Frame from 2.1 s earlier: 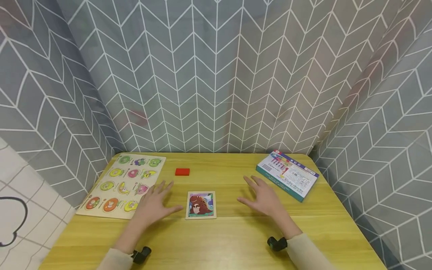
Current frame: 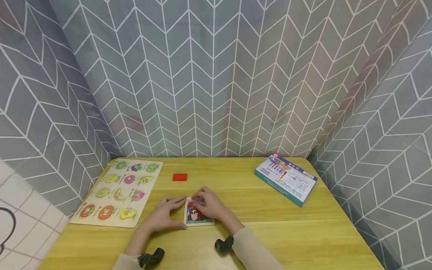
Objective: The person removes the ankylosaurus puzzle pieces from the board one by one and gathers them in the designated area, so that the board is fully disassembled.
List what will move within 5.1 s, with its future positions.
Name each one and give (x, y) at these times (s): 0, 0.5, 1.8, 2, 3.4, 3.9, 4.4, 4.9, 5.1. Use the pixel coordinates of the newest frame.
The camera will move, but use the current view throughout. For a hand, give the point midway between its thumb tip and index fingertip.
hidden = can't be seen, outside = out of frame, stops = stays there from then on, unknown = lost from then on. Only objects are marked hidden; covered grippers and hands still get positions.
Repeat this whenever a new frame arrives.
red-brown and purple corner puzzle piece: (191, 204) (191, 204) (192, 202) (192, 202) (192, 202) (193, 200) (213, 196) (219, 199) (218, 199)
right hand: (190, 203) (188, 205) (188, 205) (187, 206) (188, 204) (191, 200) (212, 196) (218, 199) (218, 200)

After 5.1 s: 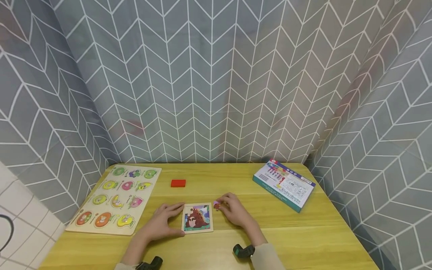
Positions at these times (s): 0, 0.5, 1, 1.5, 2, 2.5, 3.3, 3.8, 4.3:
right hand: (216, 206) (216, 205) (216, 205) (214, 201) (201, 198) (191, 209) stops

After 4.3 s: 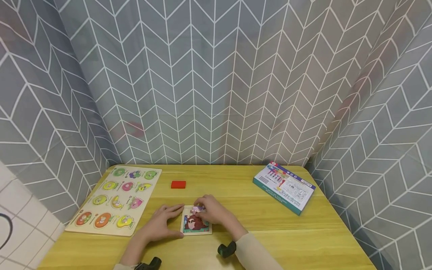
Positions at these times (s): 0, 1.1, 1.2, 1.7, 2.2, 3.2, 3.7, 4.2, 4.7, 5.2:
purple and red edge puzzle piece: (197, 210) (198, 211) (198, 211) (198, 211) (198, 211) (202, 203) (218, 198) (233, 199) (232, 204) (232, 206)
right hand: (192, 212) (193, 212) (193, 212) (193, 213) (193, 213) (200, 206) (215, 200) (230, 200) (231, 206) (230, 208)

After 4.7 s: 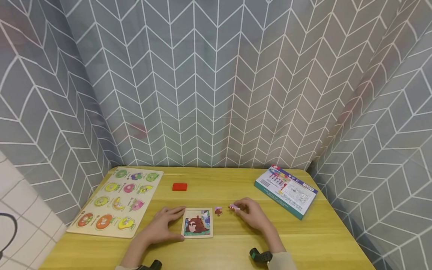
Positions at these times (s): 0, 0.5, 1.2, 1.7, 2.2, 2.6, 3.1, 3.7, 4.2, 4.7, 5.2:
right hand: (232, 209) (231, 211) (231, 211) (231, 211) (228, 203) (212, 204) (199, 218) (199, 221) (204, 217) (203, 220) (203, 216)

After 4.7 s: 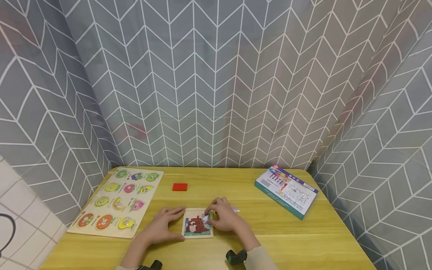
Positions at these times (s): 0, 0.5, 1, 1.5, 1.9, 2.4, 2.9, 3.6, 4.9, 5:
white and lavender corner puzzle piece: (205, 216) (205, 215) (206, 214) (205, 212) (210, 209) (237, 204) (247, 210) stops
right hand: (203, 220) (204, 216) (204, 213) (203, 211) (209, 209) (236, 204) (245, 210) stops

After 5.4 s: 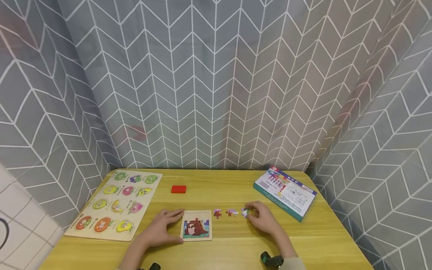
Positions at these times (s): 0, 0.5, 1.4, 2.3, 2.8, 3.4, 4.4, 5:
right hand: (244, 212) (232, 204) (188, 217) (186, 226) stops

